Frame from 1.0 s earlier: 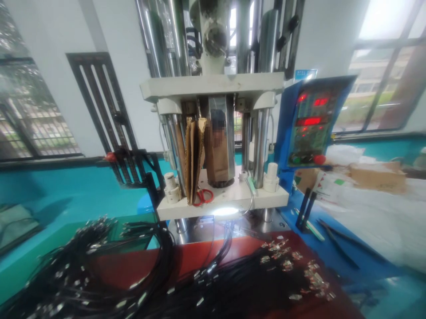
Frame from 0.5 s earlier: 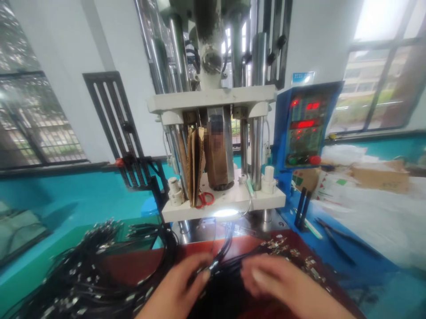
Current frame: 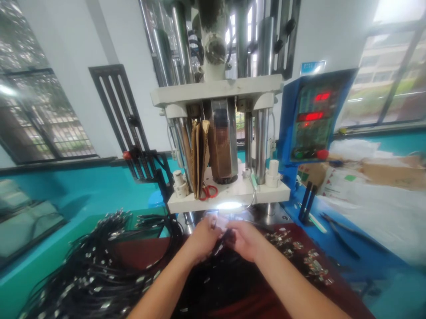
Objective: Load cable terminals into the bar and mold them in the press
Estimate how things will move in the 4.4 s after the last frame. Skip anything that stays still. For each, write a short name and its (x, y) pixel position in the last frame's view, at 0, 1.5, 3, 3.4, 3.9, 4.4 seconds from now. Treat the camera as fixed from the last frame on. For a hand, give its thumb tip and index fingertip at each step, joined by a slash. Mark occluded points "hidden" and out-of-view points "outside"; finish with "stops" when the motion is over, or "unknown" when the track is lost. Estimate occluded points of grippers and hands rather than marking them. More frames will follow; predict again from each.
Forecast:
small bunch of black cables with metal terminals: hidden (211, 267) (213, 261) (212, 255) (211, 260) (216, 261)
right hand: (226, 228)/(224, 225) (226, 269)/(225, 266) (223, 260)/(227, 262) (223, 252)/(225, 253) (221, 259)/(224, 264) (230, 272)/(230, 267)

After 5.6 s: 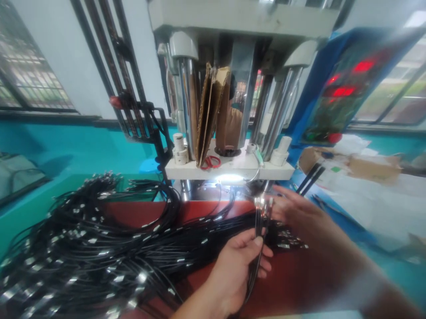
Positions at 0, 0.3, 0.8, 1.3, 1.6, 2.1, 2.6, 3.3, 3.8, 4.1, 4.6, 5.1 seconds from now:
small bunch of black cables with metal terminals: (257, 248) (261, 243) (260, 256) (261, 258) (262, 260) (260, 264) (258, 271) (260, 273) (252, 261) (252, 265) (255, 274) (256, 273)
long metal terminal holder bar: hidden hidden hidden hidden (254, 198) (283, 236) (274, 239) (270, 237) (274, 241) (274, 240) (273, 241) (270, 241)
left hand: (261, 239)/(266, 234) (266, 238)/(266, 238) (271, 244)/(269, 246) (271, 252)/(266, 253) (276, 253)/(272, 251) (284, 265)/(275, 263) (288, 274)/(275, 279) (288, 273)/(280, 288) (265, 250)/(263, 256) (270, 261)/(260, 264) (277, 267)/(270, 282) (279, 269)/(275, 286)
right hand: (281, 202)/(276, 185) (260, 211)/(257, 194) (256, 201)/(249, 208) (250, 198)/(252, 198) (267, 202)/(263, 199) (291, 245)/(277, 233) (291, 247)/(273, 235) (284, 252)/(271, 237) (288, 247)/(276, 237) (287, 246)/(276, 236) (287, 249)/(276, 236) (285, 250)/(271, 238)

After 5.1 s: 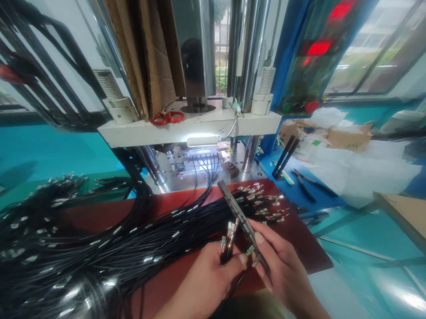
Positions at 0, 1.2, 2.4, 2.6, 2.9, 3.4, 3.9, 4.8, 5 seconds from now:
small bunch of black cables with metal terminals: (226, 261) (222, 263) (220, 262) (221, 261) (219, 259) (224, 268) (224, 269) (228, 270) (229, 270)
left hand: (250, 252)/(246, 269) (244, 252)/(243, 259) (240, 243)/(241, 253) (239, 240)/(240, 251) (234, 232)/(235, 246) (241, 245)/(241, 260) (240, 244)/(241, 258) (237, 250)/(243, 257) (237, 249)/(242, 259)

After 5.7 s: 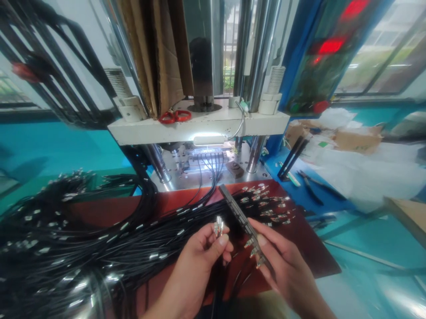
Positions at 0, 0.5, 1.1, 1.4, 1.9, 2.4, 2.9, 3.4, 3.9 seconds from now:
small bunch of black cables with metal terminals: (223, 266) (227, 266) (229, 267) (228, 269) (227, 269) (231, 272) (233, 272) (233, 274) (225, 271)
left hand: (229, 235)/(232, 232) (238, 238)/(235, 243) (246, 239)/(245, 245) (245, 240)/(243, 249) (245, 241)/(241, 249) (238, 246)/(244, 249) (237, 245)/(241, 256) (238, 245)/(241, 255) (230, 236)/(231, 240)
right hand: (257, 230)/(249, 221) (259, 231)/(252, 222) (257, 235)/(249, 222) (257, 238)/(249, 222) (255, 241)/(246, 225) (255, 239)/(248, 223) (256, 239)/(247, 223) (256, 240)/(247, 223) (258, 236)/(249, 223)

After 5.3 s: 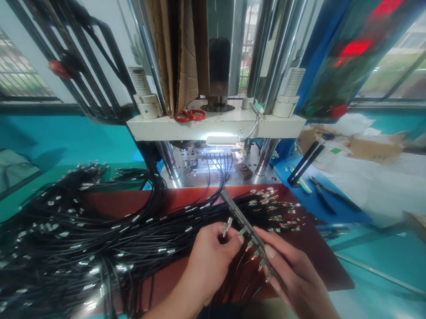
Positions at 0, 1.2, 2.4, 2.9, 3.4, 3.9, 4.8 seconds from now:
left hand: (244, 235)/(240, 245) (239, 237)/(242, 247) (238, 227)/(235, 241) (229, 221)/(225, 242) unknown

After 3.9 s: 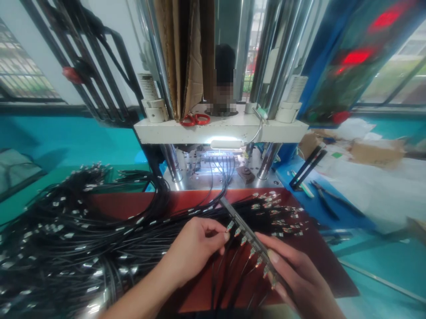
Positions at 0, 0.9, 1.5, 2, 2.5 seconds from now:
small bunch of black cables with metal terminals: (233, 271) (232, 271) (231, 272) (230, 273) (235, 285)
long metal terminal holder bar: (251, 237) (248, 239) (246, 239) (245, 238) (233, 267)
right hand: (270, 248)/(258, 236) (267, 251)/(256, 238) (266, 253)/(254, 240) (257, 264)/(248, 243) (260, 281)/(256, 289)

